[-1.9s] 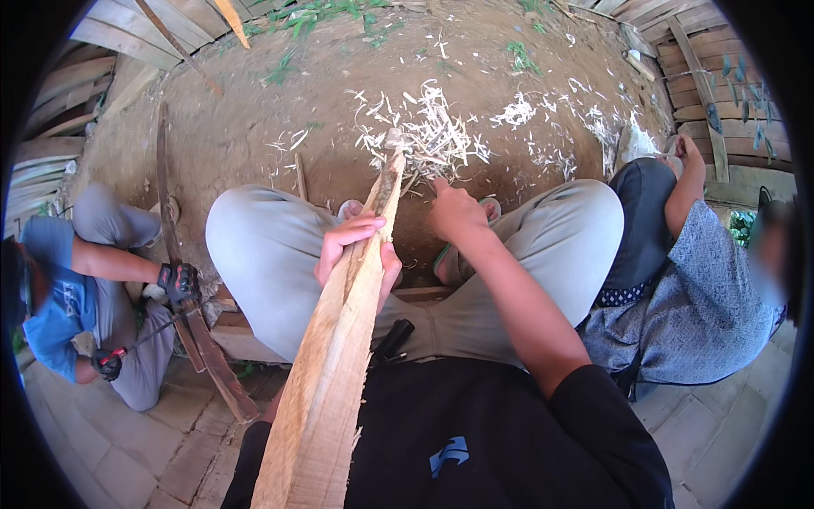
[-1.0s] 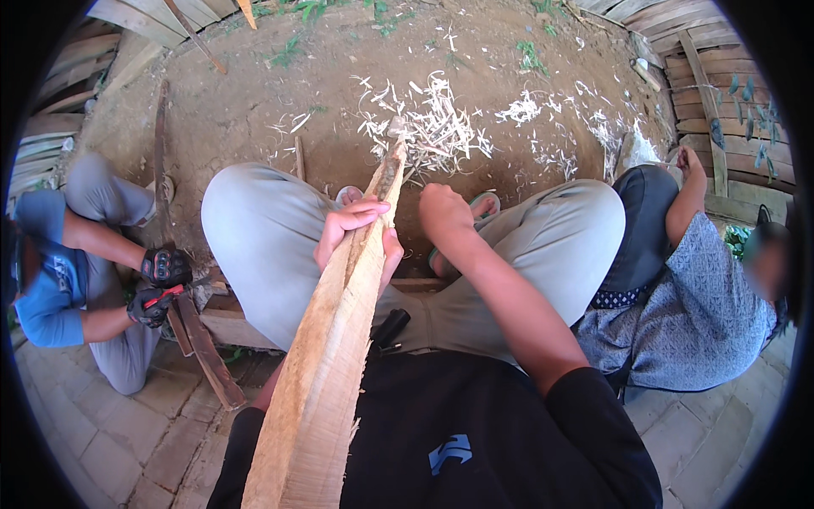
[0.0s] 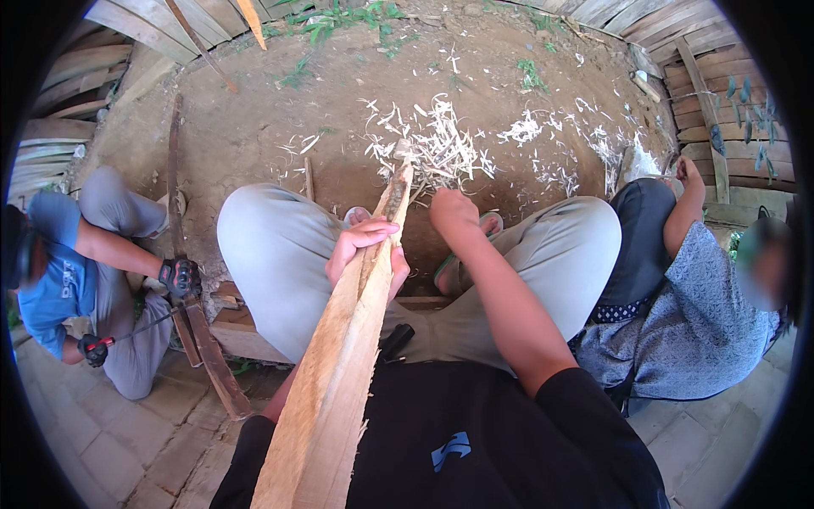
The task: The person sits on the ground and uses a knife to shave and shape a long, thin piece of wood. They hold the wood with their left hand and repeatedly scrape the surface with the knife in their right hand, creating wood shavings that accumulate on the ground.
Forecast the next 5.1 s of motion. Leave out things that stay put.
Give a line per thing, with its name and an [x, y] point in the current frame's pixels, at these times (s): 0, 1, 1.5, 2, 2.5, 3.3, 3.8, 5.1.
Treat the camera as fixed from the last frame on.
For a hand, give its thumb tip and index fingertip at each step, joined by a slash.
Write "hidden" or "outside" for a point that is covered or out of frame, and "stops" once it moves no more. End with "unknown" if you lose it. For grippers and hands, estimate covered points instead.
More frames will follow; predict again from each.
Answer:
long tapered pale wood piece: [350, 323] [349, 322] [351, 325] [352, 326] [369, 331] stops
small carving knife: [427, 191] [419, 206] [418, 198] [438, 183] [445, 179] [424, 178] stops
left hand: [398, 247]/[379, 239] [398, 247]/[378, 235] [399, 247]/[382, 237] [398, 249]/[383, 240] [408, 260]/[397, 248] stops
right hand: [442, 202]/[442, 204] [435, 229]/[435, 230] [433, 202]/[435, 203] [456, 196]/[460, 197] [459, 190]/[469, 186] [445, 194]/[449, 190] [444, 186]/[447, 182] [452, 202]/[449, 198]

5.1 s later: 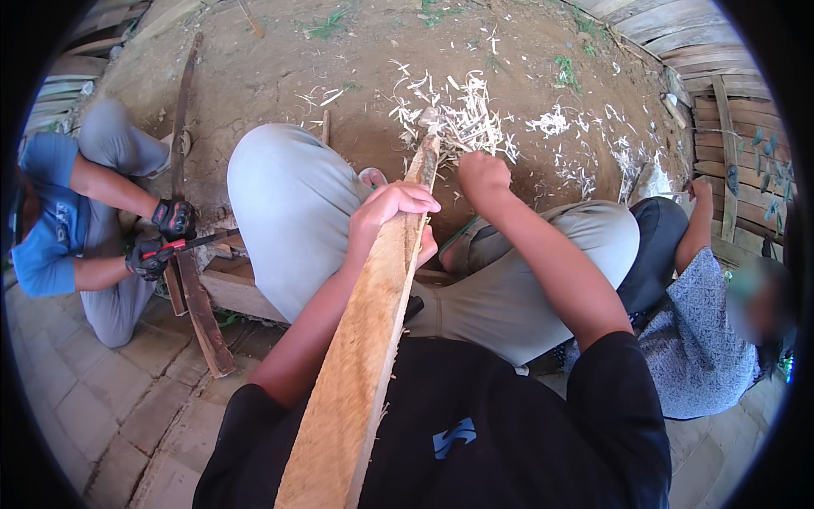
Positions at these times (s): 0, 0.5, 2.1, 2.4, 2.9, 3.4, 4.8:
small carving knife: [452, 149] [470, 151] [445, 160] [440, 163] [433, 141] [456, 141] [455, 149]
right hand: [473, 178]/[471, 173] [504, 176]/[506, 174] [465, 177]/[462, 172] [464, 172]/[461, 166] [455, 162]/[451, 161] [476, 163]/[475, 162] [473, 169]/[472, 168]

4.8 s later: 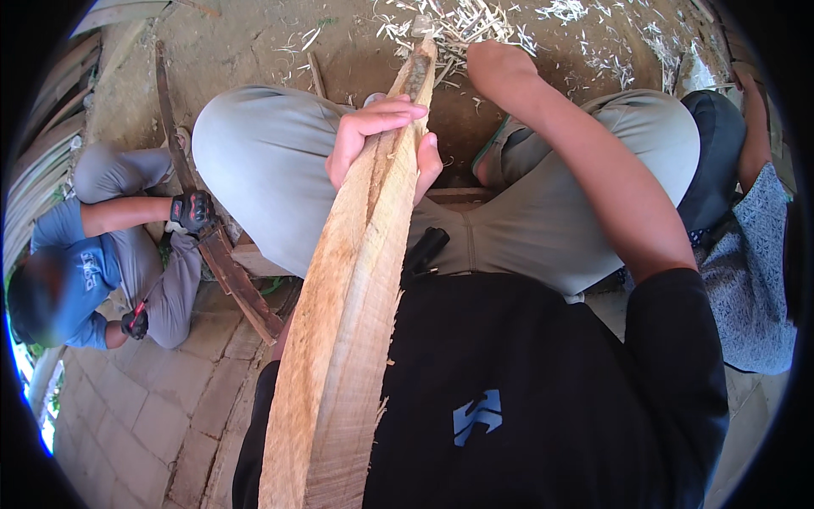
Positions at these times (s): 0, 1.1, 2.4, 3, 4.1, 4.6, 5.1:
long tapered pale wood piece: [362, 248] [371, 246] [385, 243] [374, 241] [381, 241] [382, 241] [391, 238]
small carving knife: [455, 52] [464, 42] [427, 45] [453, 38] [433, 48] [452, 40] [449, 40]
left hand: [434, 134]/[402, 119] [440, 141]/[385, 113] [439, 162]/[439, 151] [428, 150]/[425, 132] [426, 153]/[425, 140] [428, 152]/[425, 139] [431, 154]/[436, 135]
right hand: [482, 69]/[483, 69] [492, 42]/[496, 36] [468, 66]/[461, 61] [489, 51]/[485, 50] [467, 72]/[461, 67] [483, 44]/[483, 43] [483, 33]/[483, 36]

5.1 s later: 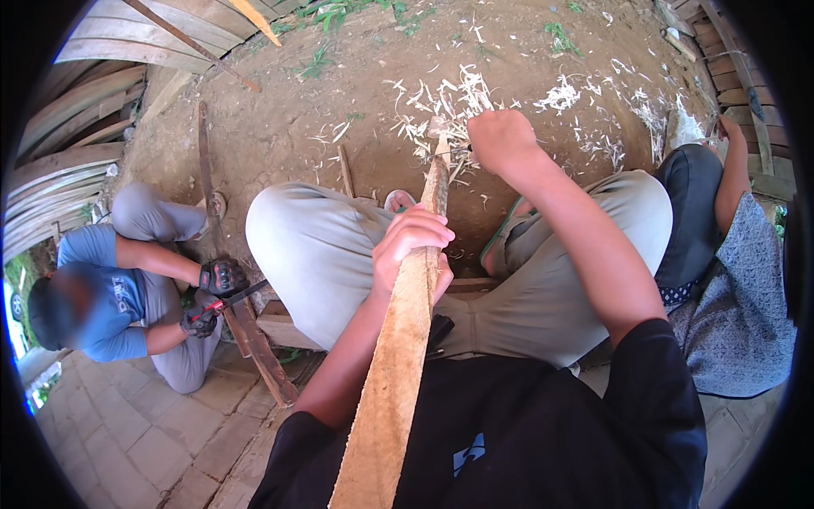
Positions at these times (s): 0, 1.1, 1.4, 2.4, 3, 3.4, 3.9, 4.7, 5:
long tapered pale wood piece: [407, 321] [408, 320] [411, 321] [411, 319] [409, 319] [409, 319] [404, 317] [389, 317] [388, 314]
small carving knife: [458, 148] [473, 145] [463, 145] [474, 148] [456, 137] [445, 148] [465, 142] [459, 138] [454, 135]
right hand: [486, 140]/[486, 142] [504, 161]/[500, 156] [492, 142]/[492, 141] [493, 177]/[491, 170] [484, 144]/[482, 142] [472, 155]/[471, 157] [493, 160]/[494, 157] [485, 161]/[482, 150] [479, 142]/[476, 138]

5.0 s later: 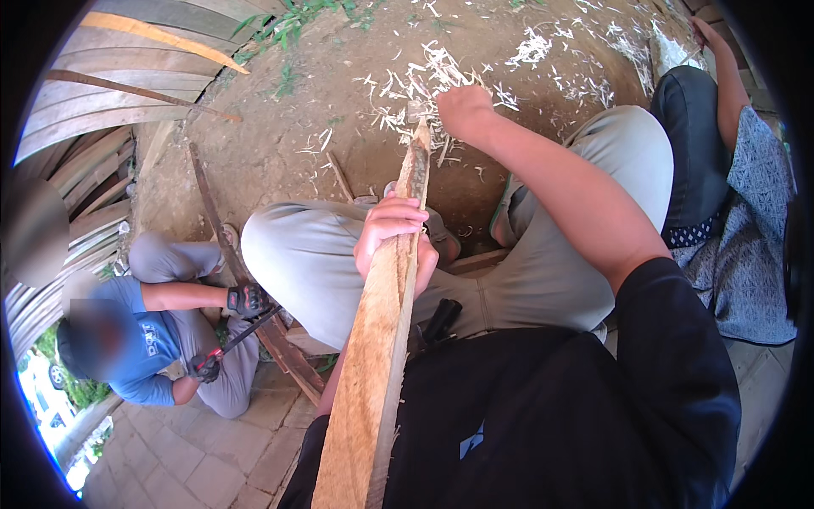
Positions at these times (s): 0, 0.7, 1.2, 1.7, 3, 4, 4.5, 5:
long tapered pale wood piece: [384, 308] [416, 307] [425, 305] [418, 302] [398, 306] [398, 306] [404, 306] [445, 312]
small carving knife: [430, 115] [433, 116] [442, 114] [435, 117] [430, 118] [437, 101] [439, 110] [444, 131]
left hand: [424, 237]/[414, 226] [447, 248]/[433, 236] [451, 249]/[434, 235] [430, 239]/[426, 230] [422, 240]/[419, 228] [424, 242]/[420, 229] [428, 238]/[425, 224] [454, 244]/[433, 223]

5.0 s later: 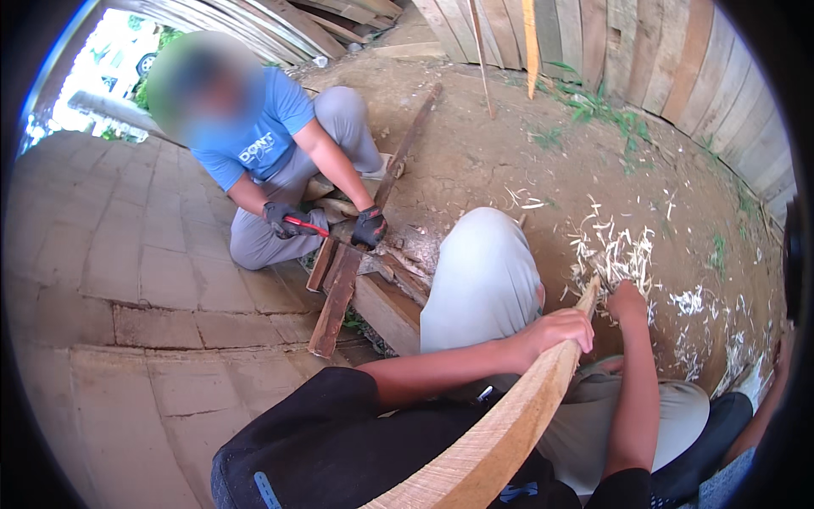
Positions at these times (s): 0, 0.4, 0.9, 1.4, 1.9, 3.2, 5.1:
long tapered pale wood piece: [528, 401] [533, 403] [512, 384] [509, 375] [513, 368] [517, 371] [512, 361]
left hand: [576, 372]/[581, 350] [577, 375]/[583, 351] [568, 355]/[577, 349] [561, 352]/[575, 346] [562, 349]/[576, 344] [561, 350]/[575, 345] [577, 353]/[569, 326]
right hand: [613, 298]/[621, 292] [622, 297]/[629, 290] [621, 294]/[624, 292] [615, 305]/[613, 303] [608, 309]/[609, 308] [610, 303]/[612, 299] [593, 315]/[592, 312]

